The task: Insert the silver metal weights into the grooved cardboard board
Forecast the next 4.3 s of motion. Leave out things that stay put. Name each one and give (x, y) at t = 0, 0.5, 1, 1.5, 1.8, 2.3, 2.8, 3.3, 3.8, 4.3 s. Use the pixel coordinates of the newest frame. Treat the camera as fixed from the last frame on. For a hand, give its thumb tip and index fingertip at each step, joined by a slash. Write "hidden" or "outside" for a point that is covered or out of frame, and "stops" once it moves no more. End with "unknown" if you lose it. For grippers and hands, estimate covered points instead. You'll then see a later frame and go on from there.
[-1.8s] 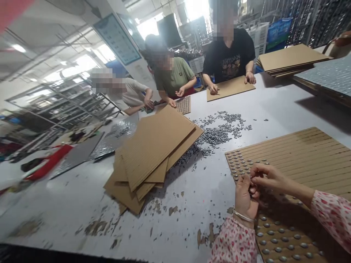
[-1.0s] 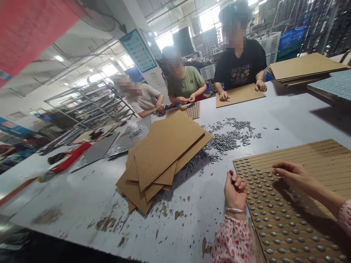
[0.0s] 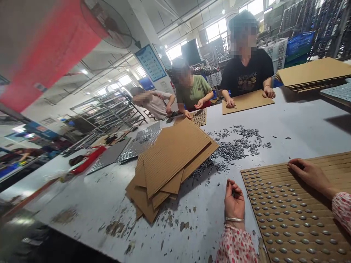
handful of silver metal weights: (234, 194) (235, 194) (235, 194) (235, 193) (237, 193) (251, 194) (255, 196) (262, 198) (257, 192) (256, 193)
left hand: (231, 184)/(230, 181) (229, 183)/(230, 182) (231, 183)/(231, 181) (230, 183)/(231, 181) (232, 183)/(232, 180) (248, 183)/(248, 180) (255, 185)/(254, 183) (260, 186)/(258, 183) (254, 187)/(255, 181) (251, 184)/(255, 179)
right hand: (289, 166)/(289, 166) (288, 166)/(288, 166) (288, 165)/(286, 165) (287, 164)/(286, 165) (287, 164)/(286, 164) (273, 172)/(274, 173) (266, 173)/(268, 174) (263, 180)/(262, 181) (265, 170)/(264, 170) (262, 174)/(262, 175)

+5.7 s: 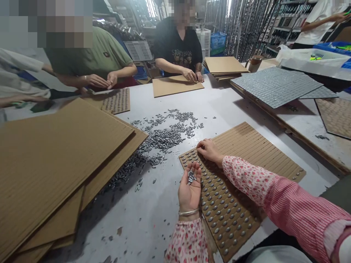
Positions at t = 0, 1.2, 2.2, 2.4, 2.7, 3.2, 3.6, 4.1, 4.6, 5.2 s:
right hand: (197, 149)/(197, 150) (198, 147)/(198, 147) (191, 174)/(191, 172) (193, 170)/(193, 169) (202, 150)/(202, 151) (202, 145)/(201, 146) (202, 145)/(202, 145) (195, 166)/(195, 166) (203, 148)/(202, 148) (195, 167)/(194, 165)

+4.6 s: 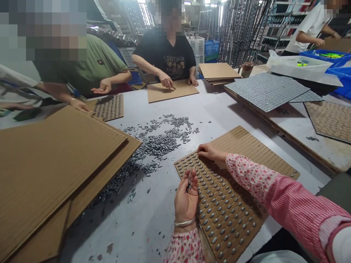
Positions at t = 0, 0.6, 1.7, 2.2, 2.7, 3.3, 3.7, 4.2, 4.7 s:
handful of silver metal weights: (190, 183) (192, 185) (181, 195) (178, 196) (174, 193) (174, 195) (175, 195) (174, 191) (176, 190)
left hand: (188, 180)/(188, 173) (185, 177)/(188, 172) (173, 184)/(177, 183) (171, 186)/(171, 185) (168, 186)/(167, 185) (168, 186)/(167, 182) (170, 185)/(169, 181) (170, 183)/(169, 180) (172, 180)/(172, 177)
right hand: (199, 153)/(198, 154) (191, 174)/(190, 172) (211, 159)/(213, 160) unknown

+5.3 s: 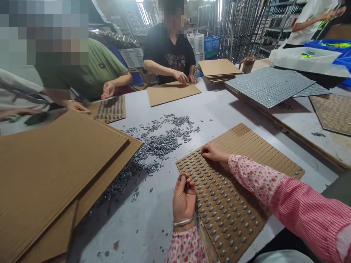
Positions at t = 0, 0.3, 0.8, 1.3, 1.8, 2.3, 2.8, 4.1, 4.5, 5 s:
handful of silver metal weights: (186, 186) (195, 188) (185, 182) (193, 187) (190, 183) (192, 183) (193, 184) (190, 181) (193, 181) (193, 180)
left hand: (185, 177)/(184, 174) (197, 177)/(194, 177) (183, 179)/(182, 172) (190, 175)/(190, 175) (187, 179)/(188, 172) (191, 178)/(190, 172) (189, 175)/(190, 173) (188, 179)/(187, 171) (193, 177)/(191, 168) (194, 181)/(190, 168)
right hand: (204, 154)/(203, 155) (199, 172)/(197, 171) (204, 155)/(205, 156) (199, 164)/(200, 163) (206, 157)/(206, 158) (206, 158)/(207, 159) (194, 178)/(195, 180) (210, 155)/(210, 155) (204, 161)/(203, 161) (203, 157)/(201, 156)

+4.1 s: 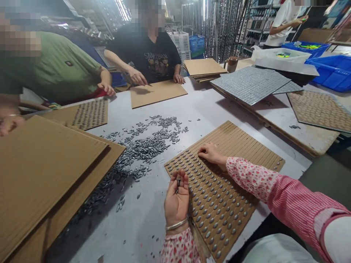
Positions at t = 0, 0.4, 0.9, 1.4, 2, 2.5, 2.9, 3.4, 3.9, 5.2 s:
handful of silver metal weights: (179, 183) (182, 182) (182, 181) (181, 182) (186, 187) (177, 190) (178, 189) (173, 182) (170, 181) hidden
left hand: (177, 181)/(175, 173) (182, 178)/(180, 170) (183, 183)/(178, 169) (179, 181)/(179, 176) (183, 176)/(184, 176) (174, 180)/(174, 179) (168, 181)/(175, 175) (157, 184)/(167, 173) (161, 184)/(166, 177) (146, 161)/(142, 161)
right hand: (200, 154)/(199, 154) (192, 161)/(192, 161) (191, 157)/(189, 156) (196, 152)/(198, 153) (184, 179)/(185, 177) (197, 149)/(195, 150) (194, 151)/(194, 152) (181, 170)/(178, 169) (192, 148)/(194, 149) (203, 142)/(204, 142)

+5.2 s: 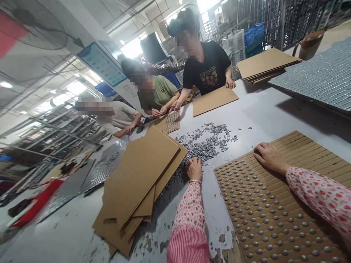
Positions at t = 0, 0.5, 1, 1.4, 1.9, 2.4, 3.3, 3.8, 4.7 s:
handful of silver metal weights: hidden hidden (181, 182) (189, 183) (202, 189) (202, 195) (197, 192) (200, 192) (202, 187)
pile of silver metal weights: (204, 148) (204, 148) (204, 148) (204, 148) (204, 148) (204, 148) (195, 155) (199, 151) (194, 156)
right hand: (254, 154)/(255, 153) (255, 153)/(255, 152) (254, 153)/(255, 152) (254, 153)/(255, 152) (255, 154)/(256, 153) (256, 157)/(257, 153) (199, 153)/(200, 144) (183, 174)/(184, 174) (231, 150)/(230, 150)

